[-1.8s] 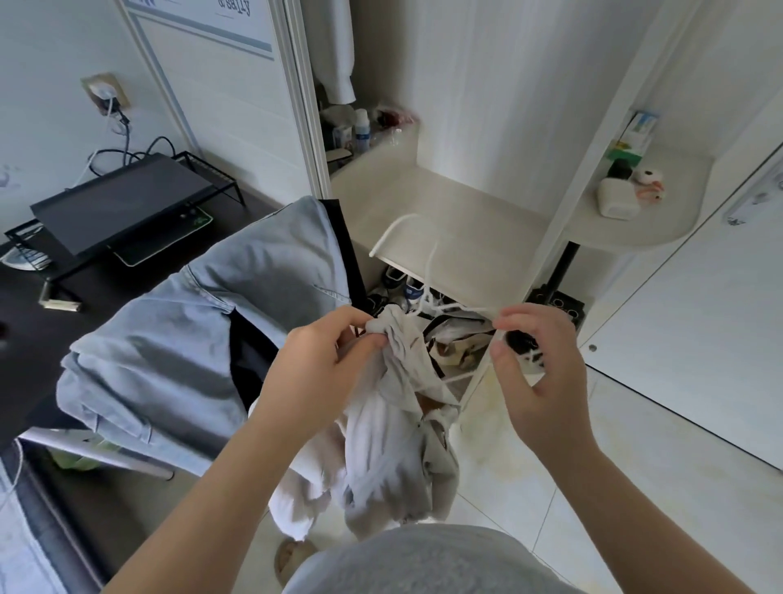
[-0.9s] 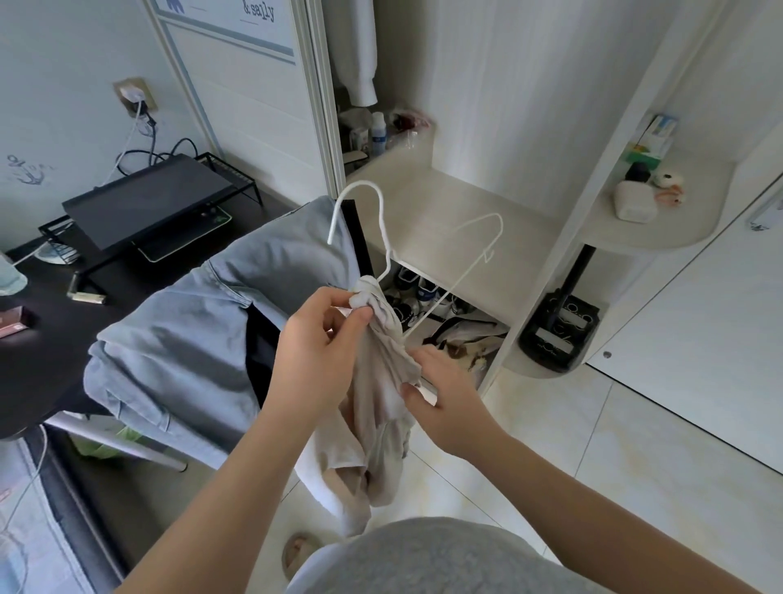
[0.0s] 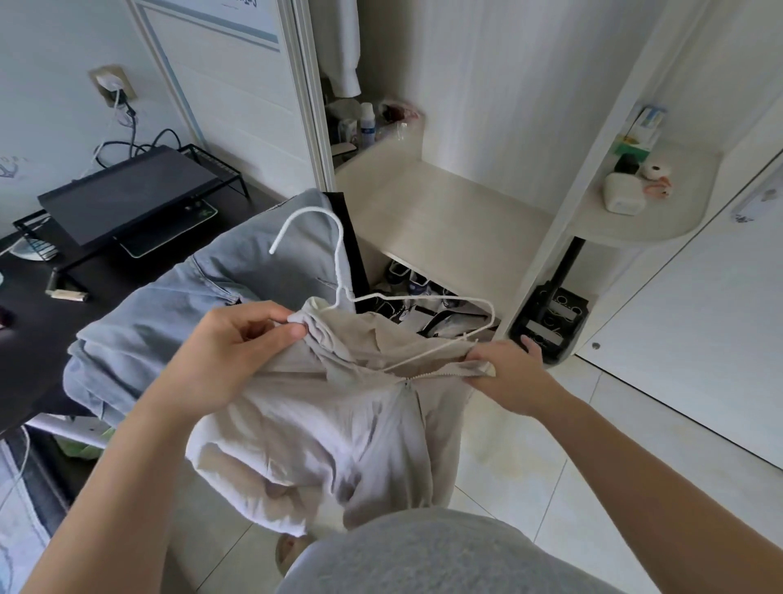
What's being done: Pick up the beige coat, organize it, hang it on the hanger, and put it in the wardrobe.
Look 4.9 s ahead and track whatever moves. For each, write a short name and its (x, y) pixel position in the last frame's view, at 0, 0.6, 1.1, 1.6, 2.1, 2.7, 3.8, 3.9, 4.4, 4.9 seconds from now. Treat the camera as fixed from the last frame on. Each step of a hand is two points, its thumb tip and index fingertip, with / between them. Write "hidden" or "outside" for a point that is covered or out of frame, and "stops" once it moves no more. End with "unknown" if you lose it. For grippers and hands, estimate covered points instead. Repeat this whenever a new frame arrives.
beige coat: (343, 423) (359, 412) (393, 421) (416, 426) (419, 417) (408, 393) (448, 413) (448, 413) (461, 413) (447, 411)
white wire hanger: (347, 300) (394, 329) (408, 334) (436, 338) (419, 319) (396, 293) (448, 304) (446, 302) (461, 331) (446, 305)
left hand: (304, 325)/(312, 329) (353, 346)/(349, 362) (359, 346)/(350, 353) (304, 301)/(310, 306) (330, 293)/(344, 296) (324, 295)/(330, 302) (408, 304)/(349, 273) (404, 314)/(360, 278) (344, 277)/(374, 254) (391, 298)/(394, 274)
right hand: (463, 366)/(466, 370) (448, 328)/(422, 327) (414, 367)/(401, 334) (421, 335)/(433, 359) (397, 316)/(411, 337) (437, 311)/(429, 288) (447, 317)/(448, 338) (447, 314)/(433, 326) (445, 325)/(486, 348) (429, 303)/(473, 326)

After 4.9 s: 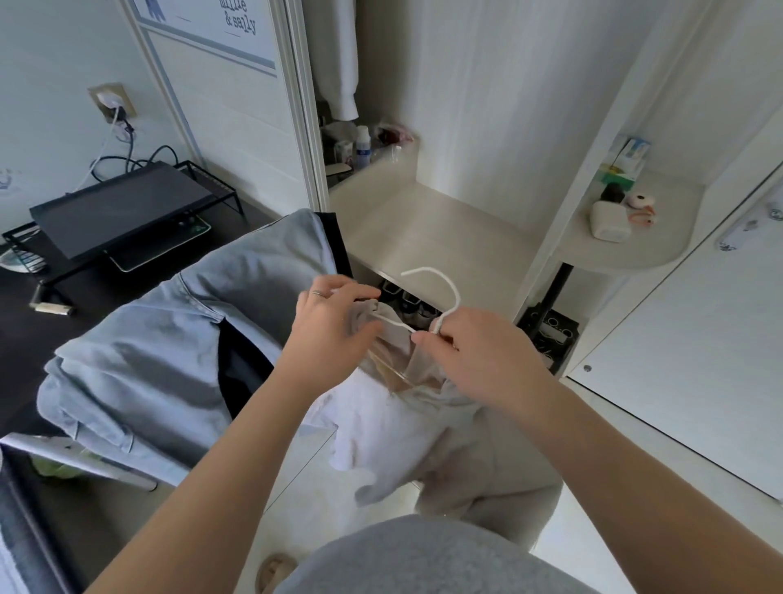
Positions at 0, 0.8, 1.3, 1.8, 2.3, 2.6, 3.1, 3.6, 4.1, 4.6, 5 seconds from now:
beige coat: (428, 441) (429, 415) (457, 331) (413, 166) outside outside outside outside outside outside outside
white wire hanger: (428, 332) (441, 301) (491, 190) outside outside outside outside outside outside outside outside
left hand: (375, 323)/(379, 298) (384, 297)/(396, 293) (422, 297)/(434, 294) (393, 151)/(414, 148) outside outside outside outside outside outside outside
right hand: (412, 329)/(454, 354) (482, 365)/(514, 390) (502, 265)/(487, 273) (440, 41)/(441, 56) outside outside outside outside outside outside outside

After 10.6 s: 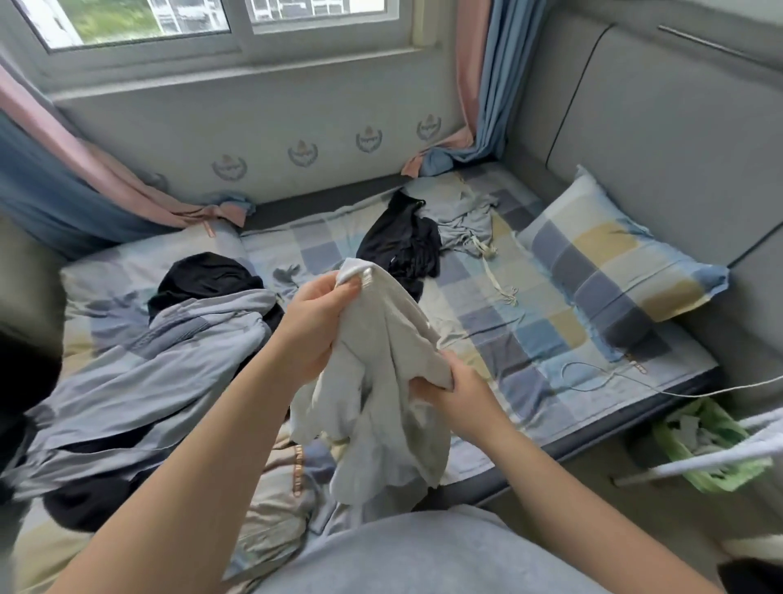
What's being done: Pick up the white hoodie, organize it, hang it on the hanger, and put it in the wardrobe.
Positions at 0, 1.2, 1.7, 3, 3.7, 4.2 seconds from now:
white hoodie: (373, 386) (441, 345) (473, 343) (518, 348) (496, 322) (501, 323)
left hand: (358, 283)/(376, 287) (425, 249)/(437, 259) (489, 229)/(495, 243) (587, 298)/(563, 294) (477, 280)/(493, 295) (526, 203)/(547, 219)
right hand: (407, 382)/(417, 370) (500, 259)/(509, 244) (506, 275)/(507, 246) (568, 239)/(556, 240) (583, 201)/(571, 206) (557, 270)/(545, 257)

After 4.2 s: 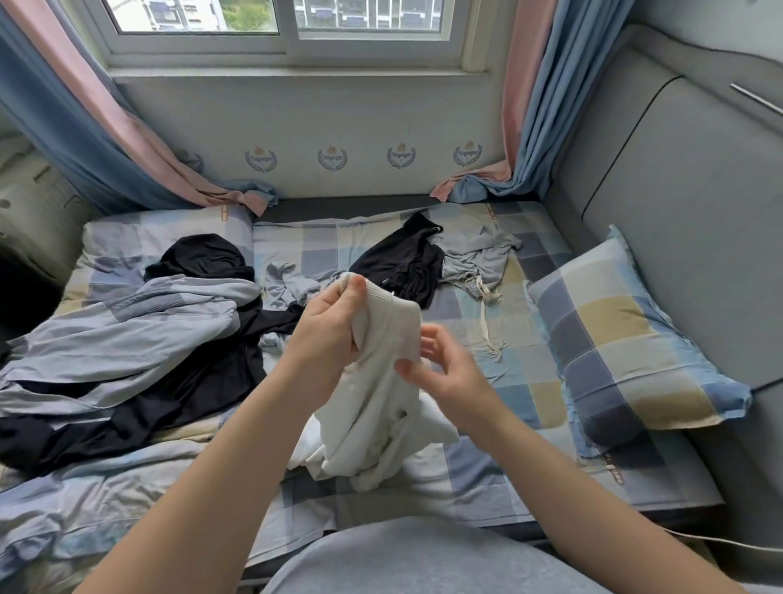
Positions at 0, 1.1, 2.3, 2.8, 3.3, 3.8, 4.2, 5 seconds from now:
white hoodie: (373, 392) (425, 409) (396, 391) (365, 414) (383, 378) (428, 394) (404, 398) (390, 404)
left hand: (362, 275)/(373, 300) (437, 394)/(433, 376) (364, 307)/(386, 343) (350, 298)/(390, 335) (359, 334)/(350, 368) (432, 390)/(428, 381) (398, 354)/(418, 374) (375, 297)/(379, 302)
right hand: (394, 359)/(399, 338) (438, 293)/(422, 311) (465, 274)/(452, 278) (386, 429)/(386, 401) (491, 280)/(491, 302) (439, 254)/(444, 276) (473, 259)/(467, 244) (434, 370)/(433, 382)

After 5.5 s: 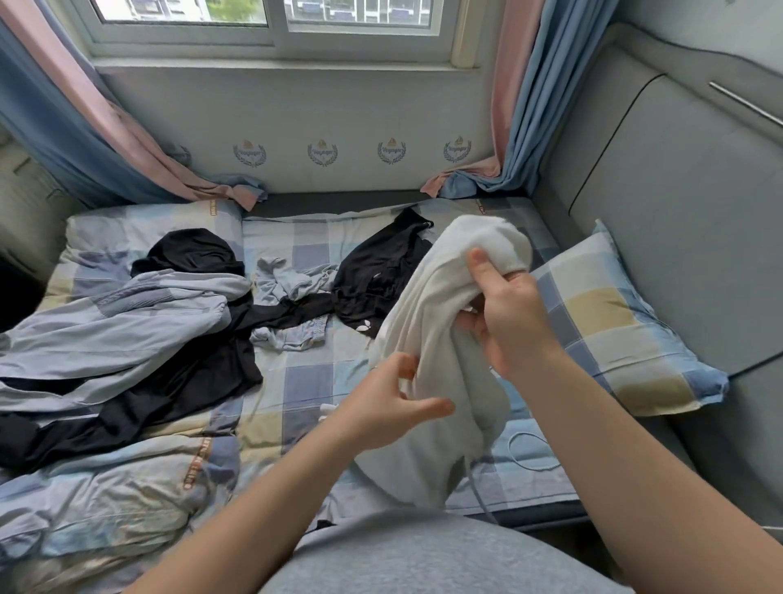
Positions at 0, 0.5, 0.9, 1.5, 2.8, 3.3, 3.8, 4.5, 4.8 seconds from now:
white hoodie: (434, 367) (442, 320) (390, 394) (356, 427) (383, 404) (388, 407) (404, 408) (402, 397) (396, 399)
left hand: (459, 407)/(427, 372) (364, 336)/(362, 348) (379, 313)/(371, 324) (362, 324)/(354, 334) (346, 375)/(357, 367) (365, 383)/(366, 374) (352, 364)/(354, 384) (361, 362)/(352, 406) (386, 391)/(366, 410)
right hand: (471, 249)/(455, 257) (538, 221)/(520, 219) (491, 317)/(489, 320) (384, 365)/(381, 376) (407, 373)/(420, 394) (440, 395)/(421, 382) (464, 362)/(447, 343) (466, 354)/(447, 340) (441, 350)/(410, 349)

